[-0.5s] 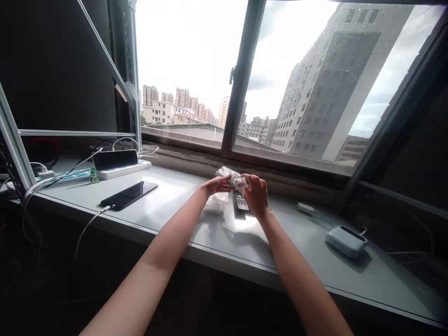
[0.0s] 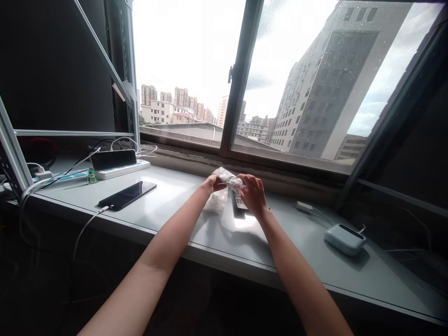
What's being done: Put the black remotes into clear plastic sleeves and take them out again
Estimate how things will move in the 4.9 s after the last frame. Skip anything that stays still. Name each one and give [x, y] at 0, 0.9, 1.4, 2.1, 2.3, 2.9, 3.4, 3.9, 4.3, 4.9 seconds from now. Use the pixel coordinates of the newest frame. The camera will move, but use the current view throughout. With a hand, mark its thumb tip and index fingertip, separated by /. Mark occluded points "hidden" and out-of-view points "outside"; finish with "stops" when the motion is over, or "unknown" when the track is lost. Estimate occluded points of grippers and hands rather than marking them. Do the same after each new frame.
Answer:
black remote control: [230, 180] [228, 177] [227, 176] [239, 175] [253, 173] [276, 183] [272, 185] [272, 189] [278, 193] [271, 199]
clear plastic sleeve: [227, 178] [225, 175] [223, 174] [214, 173] [209, 173] [214, 183] [214, 190] [218, 191] stops
left hand: [220, 174]/[226, 174] [211, 172]/[216, 171] [206, 171]/[211, 171] [208, 171]/[212, 170] [203, 172]/[204, 170] [215, 174]/[214, 176] [216, 185]/[211, 180] [219, 185]/[216, 181] stops
right hand: [238, 187]/[236, 189] [240, 184]/[234, 182] [243, 184]/[235, 179] [258, 178]/[252, 172] [275, 174]/[271, 168] [298, 187]/[291, 186] [294, 187]/[291, 187] [295, 183]/[288, 187] [293, 190]/[290, 190] [270, 191]/[269, 191]

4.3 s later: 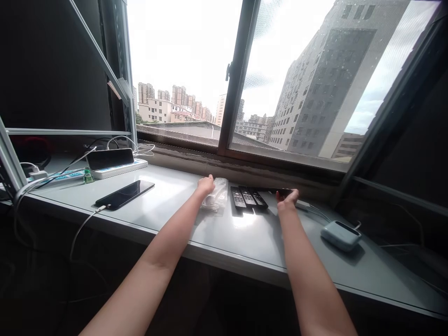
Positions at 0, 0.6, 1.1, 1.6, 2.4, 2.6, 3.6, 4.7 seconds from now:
black remote control: [276, 191] [269, 197] [268, 198] stops
left hand: [216, 184]/[214, 180] [216, 184]/[213, 179] [214, 185]/[213, 183] [213, 185]/[212, 185] [213, 186]/[212, 186] [213, 186]/[212, 186] [204, 180]/[204, 184] [216, 184]/[209, 189]
right hand: [291, 188]/[288, 187] [268, 189]/[267, 189] [271, 198]/[270, 197] [273, 198]/[270, 197] [254, 194]/[258, 192] [252, 195]/[253, 192] [264, 194]/[266, 194] [227, 193]/[226, 199]

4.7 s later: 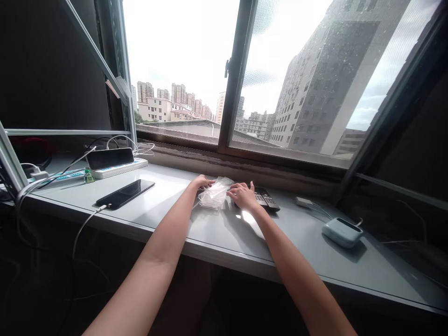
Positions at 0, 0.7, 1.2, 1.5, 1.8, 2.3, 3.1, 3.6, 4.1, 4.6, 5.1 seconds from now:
left hand: [216, 182]/[209, 187] [220, 187]/[212, 187] [217, 185]/[210, 186] [216, 184]/[211, 187] [209, 175]/[207, 183] [203, 183]/[204, 185] stops
right hand: [227, 191]/[226, 197] [227, 196]/[225, 198] [226, 197]/[225, 198] [226, 197]/[224, 198] [229, 193]/[227, 196] [262, 192]/[264, 189] [277, 197]/[274, 198] [274, 197]/[273, 198] stops

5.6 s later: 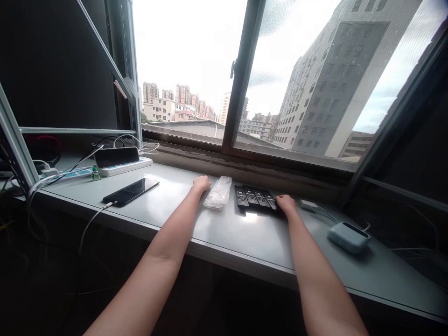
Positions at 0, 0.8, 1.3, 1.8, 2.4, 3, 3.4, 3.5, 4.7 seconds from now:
black remote control: [270, 199] [270, 199] [270, 199] [271, 199] [274, 199] [273, 199] [274, 199] [274, 199] [228, 184]
clear plastic sleeve: [220, 190] [220, 190] [220, 190] [220, 190] [220, 191] [222, 190] [228, 176] [228, 169] [203, 168]
left hand: [208, 183]/[207, 184] [209, 184]/[208, 184] [208, 184]/[208, 184] [208, 184]/[208, 185] [220, 180]/[212, 188] [222, 190]/[216, 189] [227, 170]/[224, 171] [224, 165]/[222, 165] [195, 163]/[194, 165]
right hand: [277, 198]/[275, 199] [277, 198]/[275, 199] [276, 197]/[275, 199] [268, 195]/[273, 196] [277, 198]/[275, 196] [274, 196]/[275, 196] [269, 198]/[276, 195] [270, 199]/[275, 195] [230, 191]/[229, 183]

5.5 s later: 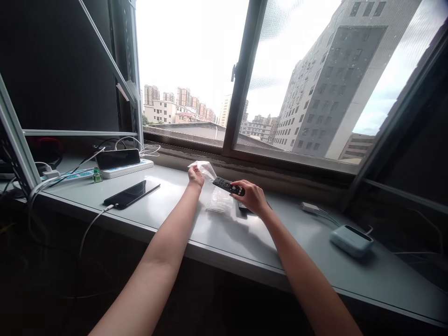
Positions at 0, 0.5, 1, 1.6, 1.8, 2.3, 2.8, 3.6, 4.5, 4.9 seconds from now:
black remote control: [229, 187] [232, 183] [228, 186] [227, 189] [228, 189] [232, 182] [233, 181] [235, 180] [237, 177] [238, 178]
clear plastic sleeve: [215, 170] [222, 171] [210, 171] [210, 170] [210, 170] [212, 170] [218, 171] [219, 170] [226, 170] [231, 170]
right hand: [232, 194]/[231, 186] [236, 190]/[234, 182] [232, 193]/[231, 185] [231, 197]/[230, 188] [233, 197]/[232, 188] [236, 191]/[236, 183] [239, 190]/[238, 180] [235, 189]/[235, 175] [235, 187]/[241, 169] [235, 190]/[237, 172]

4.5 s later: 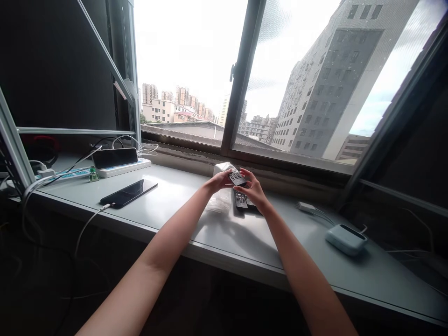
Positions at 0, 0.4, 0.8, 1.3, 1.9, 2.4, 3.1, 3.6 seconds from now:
black remote control: [235, 176] [236, 178] [233, 177] [226, 179] [236, 178] [221, 180] [230, 180] [226, 181]
clear plastic sleeve: [224, 170] [229, 169] [219, 168] [214, 169] [232, 172] [217, 175] [227, 177] [225, 179]
left hand: [233, 170]/[237, 173] [237, 172]/[240, 178] [221, 160]/[235, 166] [212, 159]/[224, 161] [234, 167]/[245, 172] [205, 165]/[217, 163] [220, 166]/[231, 167] [214, 163]/[226, 162]
right hand: [233, 186]/[238, 169] [233, 190]/[235, 172] [234, 188]/[234, 172] [229, 191]/[227, 177] [234, 185]/[235, 172] [227, 194]/[223, 183] [233, 190]/[232, 174] [227, 194]/[223, 181]

